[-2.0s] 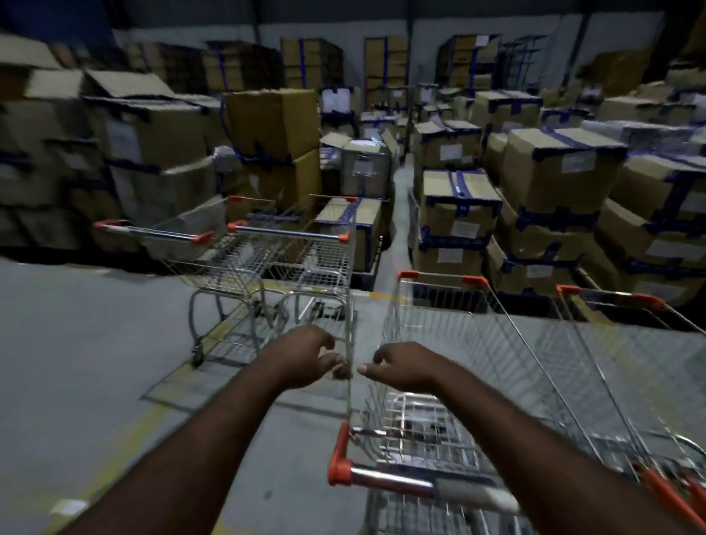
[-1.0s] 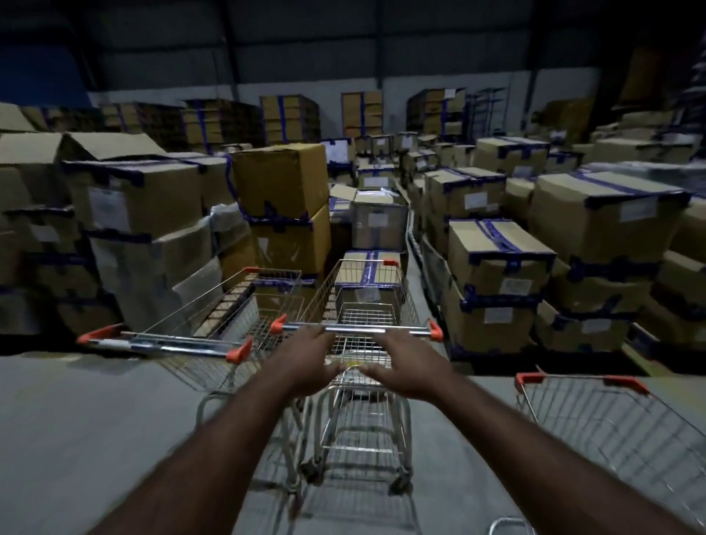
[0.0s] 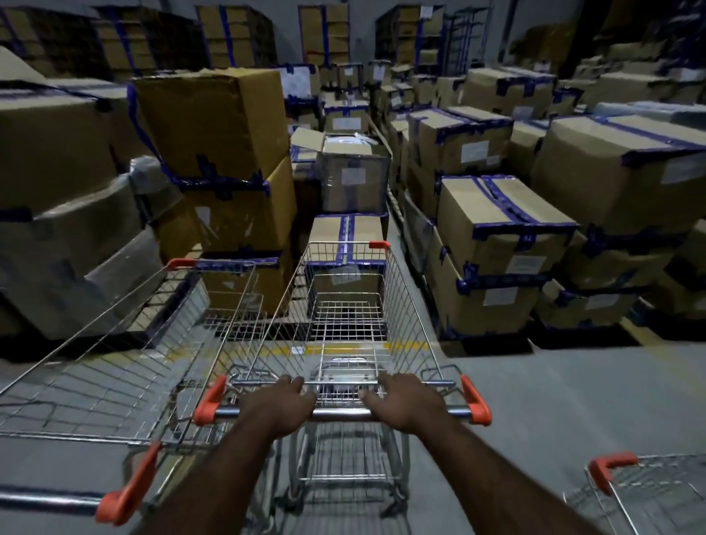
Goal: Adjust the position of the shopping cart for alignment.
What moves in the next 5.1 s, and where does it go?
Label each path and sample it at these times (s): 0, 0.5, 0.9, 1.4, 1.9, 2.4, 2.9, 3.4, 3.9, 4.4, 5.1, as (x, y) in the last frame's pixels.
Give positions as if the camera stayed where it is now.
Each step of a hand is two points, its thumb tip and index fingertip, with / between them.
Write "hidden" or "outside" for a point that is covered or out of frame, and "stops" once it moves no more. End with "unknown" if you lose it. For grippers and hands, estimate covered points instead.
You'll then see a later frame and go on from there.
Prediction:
wire shopping cart with orange handle ends: (344, 347) (346, 380) (368, 415) (394, 475) outside outside outside outside outside outside outside
left hand: (318, 383)/(301, 372) (338, 502)/(306, 451) outside outside outside unknown
right hand: (361, 390)/(381, 378) (381, 483)/(402, 448) outside outside outside unknown

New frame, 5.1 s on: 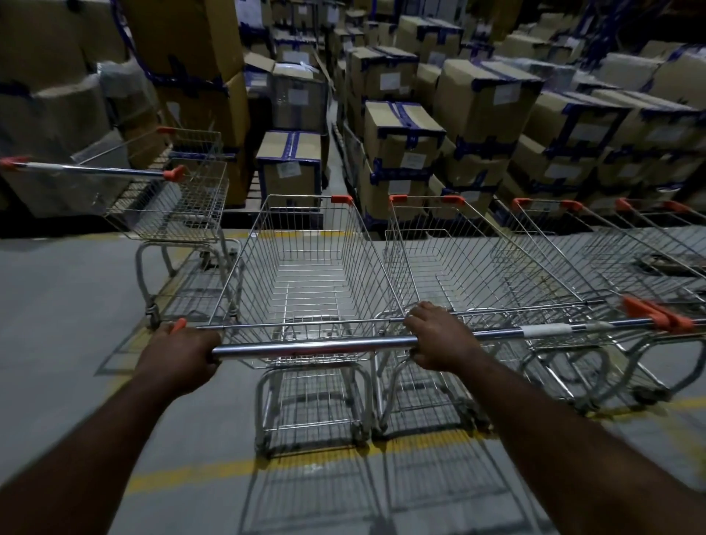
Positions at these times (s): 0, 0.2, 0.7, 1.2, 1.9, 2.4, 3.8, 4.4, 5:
wire shopping cart with orange handle ends: (311, 296) (311, 296) (311, 297) (308, 295) (336, 282) stops
wire shopping cart with white-taped handle: (173, 201) (173, 201) (173, 201) (173, 201) (173, 201) (173, 201) (176, 201) (164, 231) (169, 251)
left hand: (217, 357)/(209, 352) (203, 372)/(202, 354) (223, 362)/(213, 351) (241, 341)/(232, 323) (168, 271)/(159, 252) (46, 199)/(43, 184) (63, 189)/(66, 176) (3, 234)/(22, 220) outside/(15, 253)
right hand: (410, 352)/(405, 322) (419, 326)/(427, 293) (377, 325)/(395, 336) (318, 326)/(337, 313) (174, 260)/(193, 251) (62, 185)/(92, 178) (124, 167)/(159, 177) (105, 207)/(143, 219) (105, 252)/(158, 243)

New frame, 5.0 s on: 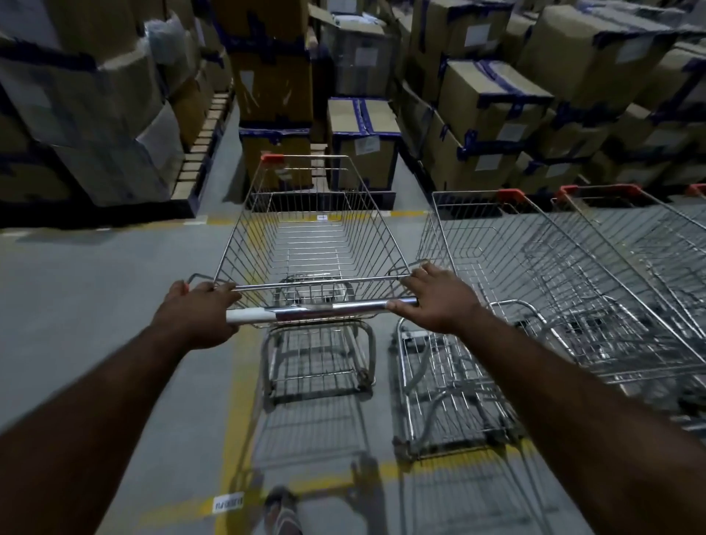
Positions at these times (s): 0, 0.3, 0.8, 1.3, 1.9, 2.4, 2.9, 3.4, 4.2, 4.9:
wire shopping cart with white-taped handle: (312, 258) (326, 276) (337, 302) (330, 329) (322, 344) (318, 356) (325, 363) (322, 361) (317, 374) (323, 376)
left hand: (242, 323)/(244, 294) (255, 361)/(256, 323) (251, 405)/(254, 359) (240, 453)/(243, 401) (236, 483)/(239, 431) (240, 508)/(241, 449) (223, 507)/(221, 450) (211, 497)/(220, 457) (219, 527)/(224, 479) (254, 482)/(238, 444)
right hand: (387, 301)/(402, 275) (416, 337)/(430, 301) (434, 382)/(454, 341) (456, 456)/(466, 396) (504, 452)/(489, 401) (525, 450)/(496, 402) (525, 490)/(521, 403) (519, 453)/(506, 397) (530, 455)/(510, 400) (446, 428)/(471, 390)

